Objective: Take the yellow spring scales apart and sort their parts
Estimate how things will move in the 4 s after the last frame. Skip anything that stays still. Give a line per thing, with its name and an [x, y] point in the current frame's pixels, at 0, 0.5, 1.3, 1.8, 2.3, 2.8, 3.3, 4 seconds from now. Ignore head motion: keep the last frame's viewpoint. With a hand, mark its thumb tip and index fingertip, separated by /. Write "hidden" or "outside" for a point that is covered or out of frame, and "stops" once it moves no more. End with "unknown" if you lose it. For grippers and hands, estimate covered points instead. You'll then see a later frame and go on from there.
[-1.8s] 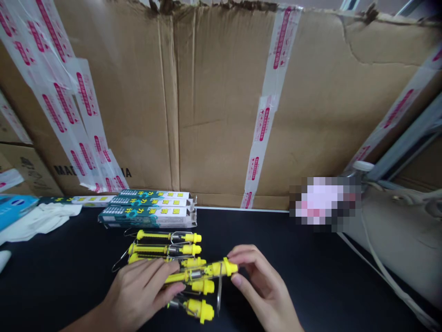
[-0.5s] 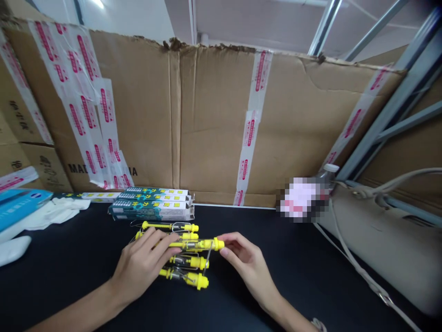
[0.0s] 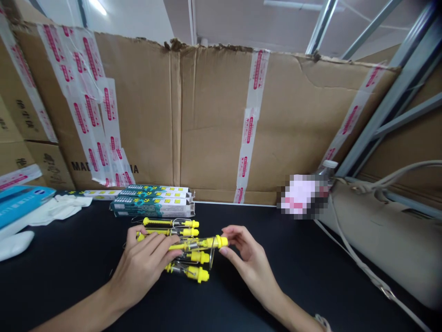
yellow spring scale with clear tube: [178, 245] [178, 247] [178, 250] [181, 256] stops
small yellow adjustment nut: [224, 242] [223, 242] [225, 248] [227, 249] [226, 250] [227, 251] [227, 249] [241, 235]
U-shaped metal hanger: [212, 255] [211, 260] [213, 265] [217, 268] stops
yellow flanged end plug: [215, 243] [214, 244] [216, 248] stops
left hand: [178, 246]/[180, 241] [178, 252]/[178, 242] [179, 254]/[179, 243] [178, 263]/[179, 251] stops
right hand: [222, 243]/[223, 236] [221, 247]/[223, 241] [225, 237]/[223, 248] [226, 249]/[226, 254] [221, 253]/[222, 254] [223, 256]/[225, 254] [220, 257]/[225, 252] [237, 240]/[237, 234]

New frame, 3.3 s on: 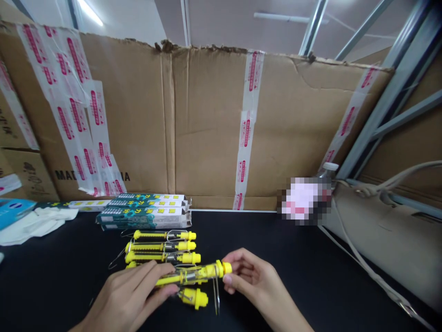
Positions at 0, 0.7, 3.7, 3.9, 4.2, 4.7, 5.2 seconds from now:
yellow spring scale with clear tube: [174, 278] [174, 280] [183, 298] [177, 287] [171, 278] [167, 284] [175, 285]
small yellow adjustment nut: [227, 268] [242, 250] [250, 250] stops
U-shaped metal hanger: [217, 291] [218, 296] [232, 276] [224, 268] [223, 263] [221, 296] [232, 286]
yellow flanged end plug: [215, 270] [216, 271] [221, 266] [220, 268] [217, 270] [211, 295] [220, 282]
yellow spring scale with hook: [171, 293] [171, 293] [171, 293] [171, 293] [171, 293] [171, 297] [169, 321]
right hand: [220, 279]/[225, 270] [238, 255]/[238, 248] [212, 275]/[246, 294] [224, 271]/[225, 288] [225, 274]/[223, 254] [207, 307]/[228, 312] [216, 287]/[238, 305]

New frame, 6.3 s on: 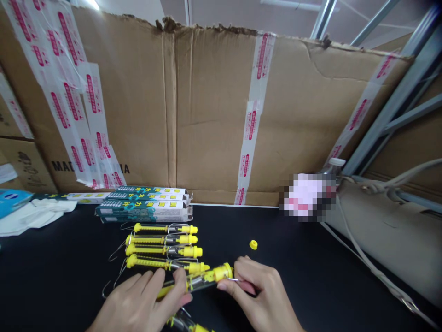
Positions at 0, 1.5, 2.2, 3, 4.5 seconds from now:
yellow spring scale with clear tube: [178, 286] [179, 287] [176, 286] [180, 287] [163, 259]
U-shaped metal hanger: [235, 280] [236, 278] [237, 276] [238, 274] [279, 259]
yellow flanged end plug: [224, 272] [225, 270] [218, 263] [224, 268] [201, 238]
yellow spring scale with hook: [173, 321] [173, 321] [173, 321] [173, 321] [162, 297]
left hand: [181, 291]/[184, 274] [185, 292]/[184, 274] [179, 287]/[182, 269] [186, 291]/[188, 272] [165, 262]/[161, 261]
right hand: [218, 274]/[255, 295] [219, 273]/[258, 294] [217, 272]/[226, 284] [212, 276]/[249, 288] [264, 263]/[272, 267]

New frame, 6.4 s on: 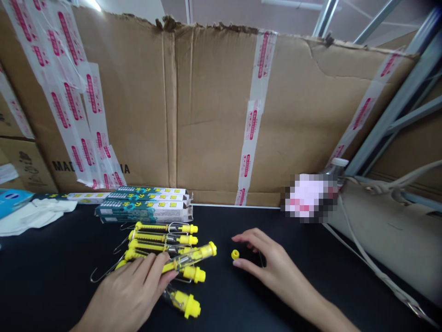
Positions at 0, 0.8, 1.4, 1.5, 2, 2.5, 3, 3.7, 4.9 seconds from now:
yellow spring scale with clear tube: [167, 267] [173, 280] [168, 270] [168, 270] [168, 269] [168, 270] [168, 270] [168, 262] [143, 254]
yellow flanged end plug: [209, 250] [222, 270] [240, 246] [239, 246] [234, 253] [252, 229] [245, 234] [227, 243] [194, 234]
yellow spring scale with hook: [166, 228] [166, 228] [166, 228] [166, 228] [166, 228] [166, 228] [166, 228] [166, 228] [137, 231]
yellow spring scale with hook: [164, 238] [164, 238] [164, 238] [164, 238] [164, 238] [164, 238] [164, 238] [164, 238] [124, 241]
yellow spring scale with hook: [162, 247] [162, 247] [162, 247] [162, 247] [162, 247] [162, 247] [162, 247] [162, 247] [115, 251]
yellow spring scale with hook: [174, 270] [174, 270] [174, 270] [174, 270] [174, 270] [174, 270] [174, 270] [174, 270] [126, 274]
yellow spring scale with hook: [162, 290] [162, 290] [162, 290] [162, 290] [162, 290] [162, 290] [162, 290] [162, 290] [111, 286]
left hand: [169, 272]/[167, 262] [177, 285]/[174, 271] [171, 274]/[170, 267] [172, 274]/[171, 267] [172, 273]/[171, 266] [172, 274]/[171, 267] [170, 273]/[171, 267] [168, 265]/[168, 255] [137, 256]/[151, 249]
right hand: [236, 260]/[233, 244] [219, 272]/[211, 265] [240, 248]/[232, 239] [241, 247]/[233, 238] [238, 255]/[224, 246] [253, 233]/[253, 228] [244, 236]/[240, 230] [232, 244]/[224, 224] [126, 321]/[152, 235]

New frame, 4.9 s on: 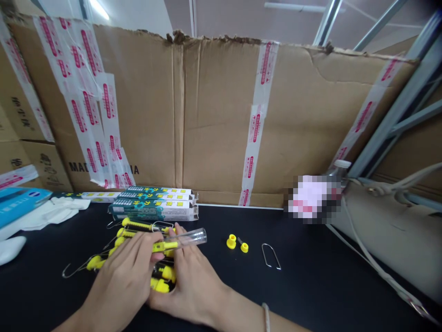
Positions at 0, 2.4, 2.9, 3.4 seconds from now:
yellow spring scale with clear tube: [155, 247] hidden hidden [178, 280]
small silvery ring: [240, 241] [238, 243] [252, 251] [253, 248]
yellow spring scale with hook: [131, 243] [142, 247] stops
yellow spring scale with hook: [128, 275] [113, 275] stops
right hand: [140, 308]/[161, 231] [239, 241]/[236, 244] [258, 251]/[242, 245] [223, 272]/[215, 268]

